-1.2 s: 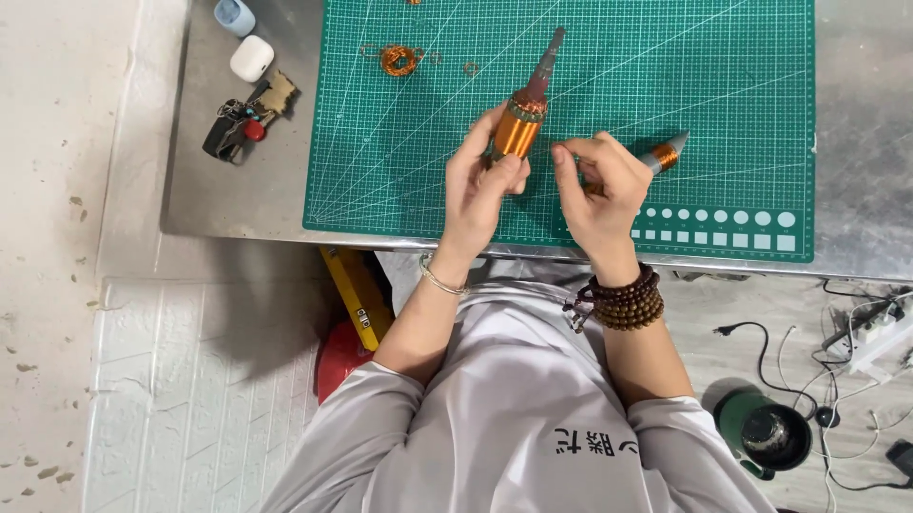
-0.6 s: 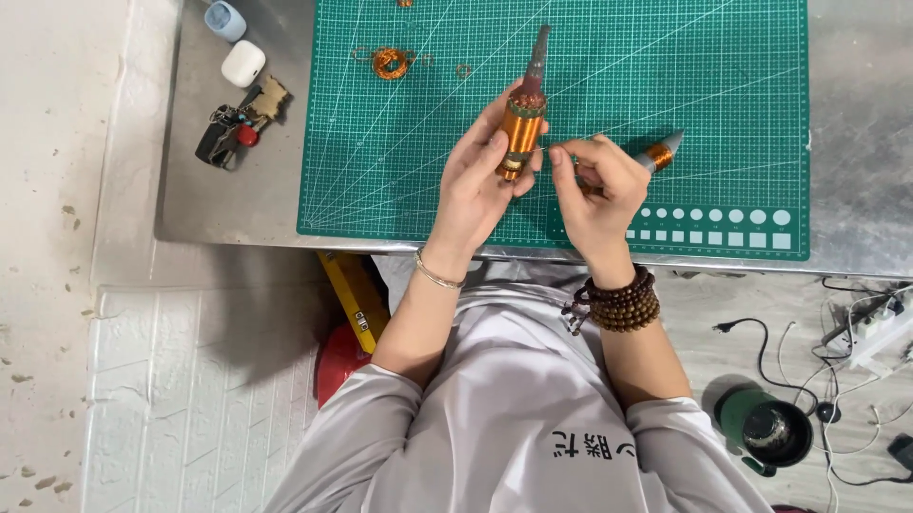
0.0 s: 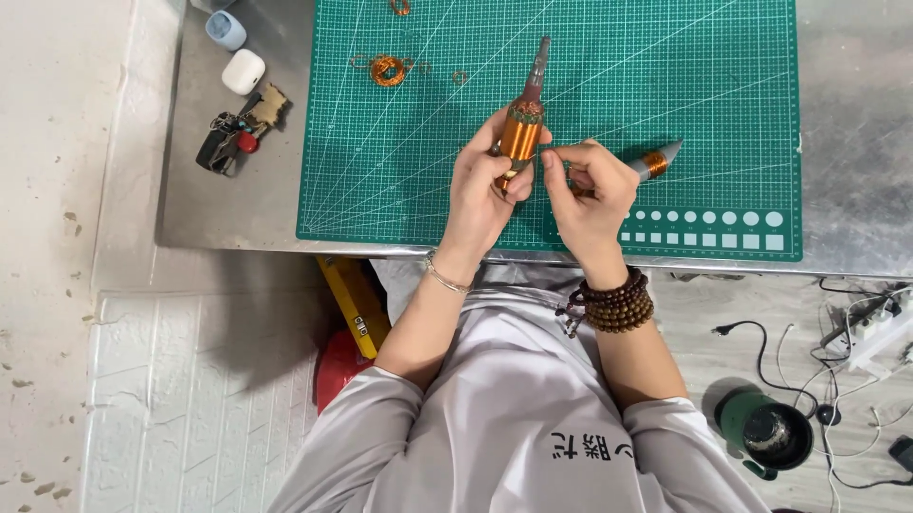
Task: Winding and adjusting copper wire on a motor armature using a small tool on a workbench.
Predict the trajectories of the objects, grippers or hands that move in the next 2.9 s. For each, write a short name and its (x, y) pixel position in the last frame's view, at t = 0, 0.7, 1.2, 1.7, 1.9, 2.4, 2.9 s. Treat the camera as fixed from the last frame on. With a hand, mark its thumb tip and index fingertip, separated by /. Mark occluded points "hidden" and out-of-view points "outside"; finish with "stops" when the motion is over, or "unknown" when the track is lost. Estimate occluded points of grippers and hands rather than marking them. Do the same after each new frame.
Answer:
copper-wrapped tool with gray pointed tip: (646, 167) (646, 167) (646, 167) (646, 167) (646, 167) (646, 167) (621, 153)
left hand: (511, 162)/(526, 105) (517, 143)/(532, 104) (518, 154)/(536, 110) (521, 151)/(537, 109) (517, 138)/(538, 109) (506, 133)/(533, 107) (523, 166)/(550, 109)

